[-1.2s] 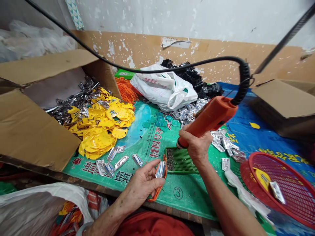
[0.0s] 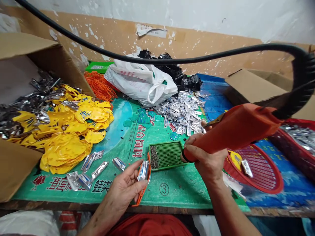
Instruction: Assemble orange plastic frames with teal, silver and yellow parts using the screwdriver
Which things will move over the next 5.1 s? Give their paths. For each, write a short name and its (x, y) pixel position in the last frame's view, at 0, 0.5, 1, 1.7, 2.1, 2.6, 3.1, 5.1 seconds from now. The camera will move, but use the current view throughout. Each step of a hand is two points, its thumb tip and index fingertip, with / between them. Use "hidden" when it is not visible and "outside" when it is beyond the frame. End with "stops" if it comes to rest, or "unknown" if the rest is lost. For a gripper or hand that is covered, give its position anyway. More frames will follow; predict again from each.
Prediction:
orange electric screwdriver: (231, 130) (225, 129) (224, 129) (206, 150) (192, 148) (195, 144) (202, 149) (181, 84)
orange toy car frame with teal and silver parts: (143, 179) (144, 179) (144, 179) (144, 180) (145, 180) (144, 181) (142, 184) (124, 186)
left hand: (149, 178)/(145, 160) (149, 178)/(145, 160) (149, 178)/(145, 160) (151, 185)/(149, 160) (151, 187)/(150, 161) (153, 187)/(151, 160) (151, 189)/(156, 174) (116, 203)/(120, 188)
right hand: (185, 144)/(191, 145) (183, 142)/(188, 142) (183, 141)/(188, 143) (175, 161)/(186, 133) (151, 171)/(166, 130) (146, 170)/(165, 126) (141, 176)/(151, 161) (98, 149)/(96, 142)

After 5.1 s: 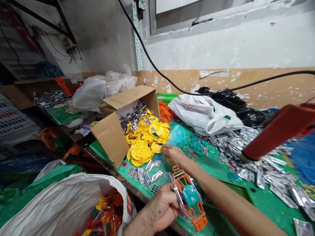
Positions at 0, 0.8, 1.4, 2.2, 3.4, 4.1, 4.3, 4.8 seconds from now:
orange toy car frame with teal and silver parts: (189, 198) (185, 195) (194, 193) (191, 192) (196, 196) outside outside outside
yellow plastic hood piece: hidden (196, 170) (197, 179) (224, 206) (219, 205) (210, 206) (209, 202) (211, 203)
left hand: (182, 209)/(186, 197) (185, 182)/(185, 173) (198, 198)/(207, 189) (200, 212)/(222, 199) (201, 225)/(223, 204) (210, 196)/(210, 214) (221, 215)/(211, 220) (220, 211)/(216, 219)
right hand: (161, 157)/(159, 151) (201, 167)/(189, 160) (195, 183)/(189, 170) (221, 229)/(224, 186) (213, 228)/(222, 190) (208, 197)/(200, 199) (212, 196)/(201, 195) (303, 186)/outside

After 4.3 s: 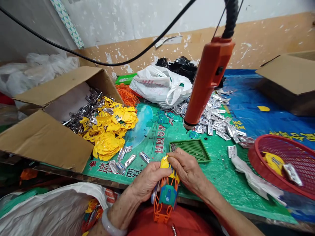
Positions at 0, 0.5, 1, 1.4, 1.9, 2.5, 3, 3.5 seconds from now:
orange electric screwdriver: (207, 82) (207, 82) (225, 81) (229, 108) (225, 112) (225, 114) (244, 105) (240, 127)
orange toy car frame with teal and silver parts: (166, 195) (167, 192) (165, 192) (166, 194) (166, 192) (164, 188) (166, 190) (170, 193)
left hand: (174, 171)/(170, 178) (175, 168)/(176, 174) (171, 168)/(172, 173) (173, 170)/(176, 176) (172, 168)/(175, 175) (171, 164)/(171, 171) (172, 167)/(172, 171) (175, 168)/(176, 173)
right hand: (169, 159)/(163, 162) (219, 125)/(231, 108) (195, 110)/(202, 102) (201, 123)/(209, 123) (200, 125)/(206, 124) (201, 127)/(207, 123) (207, 124)/(212, 121) (190, 142)/(207, 106)

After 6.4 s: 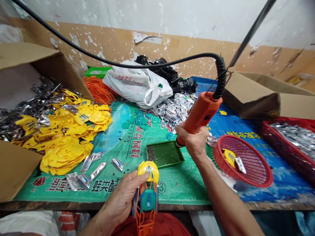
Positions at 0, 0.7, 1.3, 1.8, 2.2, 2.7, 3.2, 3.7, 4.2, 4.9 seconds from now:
orange electric screwdriver: (198, 117) (200, 117) (205, 116) (210, 129) (203, 132) (202, 135) (200, 138) (207, 147) (215, 148) (208, 120)
right hand: (175, 127)/(183, 127) (176, 128)/(182, 129) (178, 127)/(185, 128) (179, 138)/(190, 120) (166, 150)/(176, 136) (164, 152)/(174, 126) (160, 155)/(168, 139) (156, 164)/(169, 135) (168, 163)/(180, 130) (179, 131)/(184, 132)

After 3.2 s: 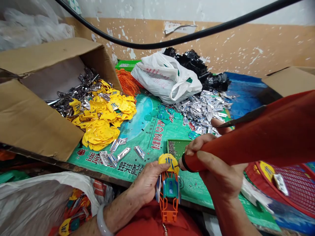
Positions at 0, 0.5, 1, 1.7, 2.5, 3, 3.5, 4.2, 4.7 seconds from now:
orange electric screwdriver: (256, 140) (265, 153) (287, 157) (256, 121) (252, 123) (252, 123) (279, 119) (279, 143) (265, 143)
orange toy car frame with teal and silver parts: (169, 190) (168, 192) (169, 192) (170, 192) (171, 195) (172, 199) (173, 195) (177, 191) (177, 192)
yellow plastic hood piece: (168, 163) (167, 165) (169, 163) (171, 165) (172, 167) (176, 172) (177, 169) (175, 163) (174, 163)
left hand: (174, 165)/(173, 166) (173, 166)/(171, 167) (174, 165)/(173, 168) (177, 168)/(177, 173) (178, 170)/(178, 172) (182, 175)/(180, 178) (179, 171)/(181, 174) (183, 173)/(184, 169) (181, 173)/(182, 170)
right hand: (195, 150)/(207, 136) (189, 158)/(207, 131) (208, 160)/(225, 127) (210, 129)/(216, 131) (209, 131)/(214, 133) (208, 132)/(214, 134) (219, 129)/(224, 131) (200, 155)/(208, 151) (193, 154)/(199, 150)

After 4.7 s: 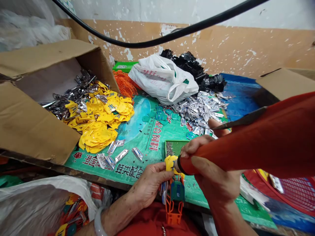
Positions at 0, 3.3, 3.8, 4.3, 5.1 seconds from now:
orange electric screwdriver: (256, 143) (246, 79) stops
right hand: (189, 154)/(195, 151) (119, 153)/(118, 150) (155, 119)/(157, 114) (141, 106)/(143, 102) (159, 120)/(160, 116)

